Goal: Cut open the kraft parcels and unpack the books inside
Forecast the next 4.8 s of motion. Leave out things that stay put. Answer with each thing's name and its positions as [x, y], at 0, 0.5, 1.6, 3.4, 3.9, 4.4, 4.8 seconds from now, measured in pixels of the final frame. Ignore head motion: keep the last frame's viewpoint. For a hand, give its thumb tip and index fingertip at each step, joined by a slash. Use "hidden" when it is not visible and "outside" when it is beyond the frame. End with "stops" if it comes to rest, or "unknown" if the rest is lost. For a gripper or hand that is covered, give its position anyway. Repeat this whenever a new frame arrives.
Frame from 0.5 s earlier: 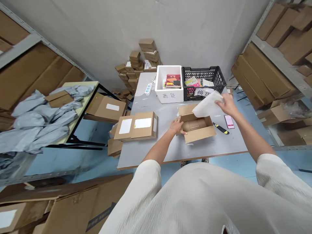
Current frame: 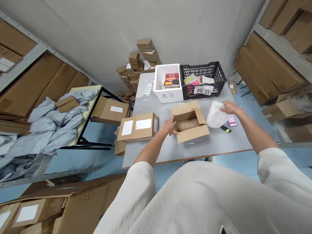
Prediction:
open kraft cardboard box: [190, 122] [189, 123] [186, 121] [171, 107] stops
children's picture book: [216, 114] [214, 127] [211, 127] [209, 124] [206, 125] [198, 128] [192, 129]
white translucent wrapping sheet: [216, 114] [214, 127] [213, 125] [209, 123] [205, 125] [198, 128] [189, 128]
left hand: [179, 135]/[177, 126] [180, 136]/[176, 125] [176, 132]/[171, 122] [206, 132]/[202, 126] [206, 135]/[201, 130] [197, 138]/[194, 134] [185, 132]/[184, 129]
right hand: [220, 110]/[223, 107] [210, 119]/[210, 115] [202, 127]/[201, 118] [214, 130]/[214, 126] [210, 133]/[210, 131] unknown

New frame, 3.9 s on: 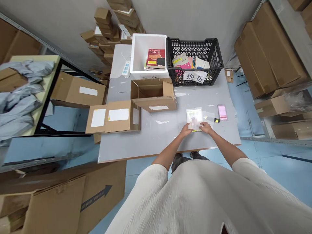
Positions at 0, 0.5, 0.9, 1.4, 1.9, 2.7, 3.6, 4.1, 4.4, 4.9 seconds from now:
children's picture book: [195, 120] [186, 123] [180, 123] [186, 124] [186, 124] [186, 124] [160, 130] [157, 132] [161, 129] [169, 127]
white translucent wrapping sheet: [195, 119] [186, 122] [176, 122] [168, 124] [170, 123] [169, 123] [186, 121] [185, 125] [180, 120] [192, 118]
left hand: [194, 130]/[190, 124] [185, 133]/[182, 128] [171, 126]/[170, 122] [171, 134]/[175, 130] [182, 132]/[181, 129] [183, 130]/[182, 127] [155, 137]/[154, 134] [150, 138]/[150, 136] [156, 134]/[156, 132] [164, 132]/[163, 129]

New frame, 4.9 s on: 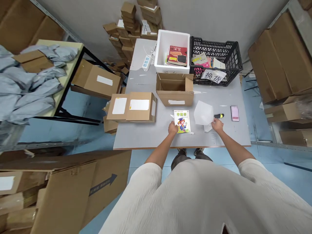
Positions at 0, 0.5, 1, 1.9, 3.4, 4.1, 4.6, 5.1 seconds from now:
children's picture book: [182, 122] [181, 122] [181, 122] [181, 122] [182, 122] [183, 123] [194, 119] [201, 110]
white translucent wrapping sheet: [204, 115] [200, 117] [192, 116] [174, 79] [173, 87] stops
left hand: [177, 126]/[176, 123] [197, 120]/[198, 111] [189, 115]/[191, 114] [166, 96]/[167, 88] [178, 128]/[177, 124] [179, 129]/[178, 126] [187, 124]/[187, 121] [203, 112]/[203, 113]
right hand: [213, 122]/[212, 121] [207, 120]/[207, 119] [195, 116]/[195, 108] [179, 79]/[178, 78] [187, 125]/[188, 123] [189, 128]/[189, 125] [199, 122]/[200, 121] [202, 118]/[201, 115]

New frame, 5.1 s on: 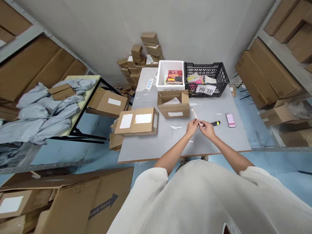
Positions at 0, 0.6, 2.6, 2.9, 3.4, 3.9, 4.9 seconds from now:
children's picture book: [196, 118] [196, 123] [205, 105] [204, 95] [192, 78] stops
left hand: [199, 120]/[200, 121] [190, 120]/[191, 121] [204, 115]/[201, 115] [202, 104]/[198, 106] [194, 92]/[189, 88] [193, 98]/[191, 94] [169, 114]/[160, 108]
right hand: [199, 126]/[198, 123] [203, 126]/[203, 124] [214, 114]/[215, 113] [212, 103]/[213, 104] [203, 91]/[204, 88] [202, 99]/[202, 98] [191, 111]/[191, 107]

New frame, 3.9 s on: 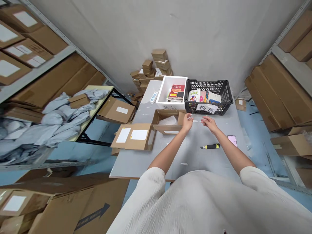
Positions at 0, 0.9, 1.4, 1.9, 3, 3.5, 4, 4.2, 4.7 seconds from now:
open kraft cardboard box: [168, 122] [168, 122] [173, 123] [179, 126] [119, 126] [106, 135] [113, 147] stops
left hand: [192, 118]/[191, 113] [165, 134]/[157, 127] [164, 132]/[160, 123] [168, 139]/[164, 128] [102, 154]/[83, 148] [78, 163]/[64, 156] [100, 154]/[96, 144] [111, 150]/[108, 140] [134, 148]/[136, 139]
right hand: [202, 120]/[202, 118] [189, 133]/[189, 128] [182, 134]/[185, 127] [190, 137]/[191, 133] [126, 139]/[130, 125] [97, 140]/[108, 124] [119, 134]/[123, 128] [131, 133]/[134, 129] [149, 143]/[149, 140]

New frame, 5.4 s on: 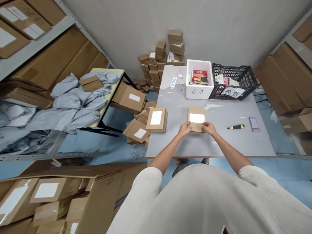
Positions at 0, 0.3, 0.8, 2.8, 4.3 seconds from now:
sealed kraft parcel with white label: [196, 120] [204, 121] [202, 121] [210, 121] [208, 121]
left hand: [191, 128]/[191, 122] [200, 129]/[200, 123] [199, 130]/[200, 126] [203, 120]/[196, 112] [200, 123]/[194, 115]
right hand: [203, 126]/[202, 125] [212, 128]/[210, 126] [212, 122]/[210, 119] unknown

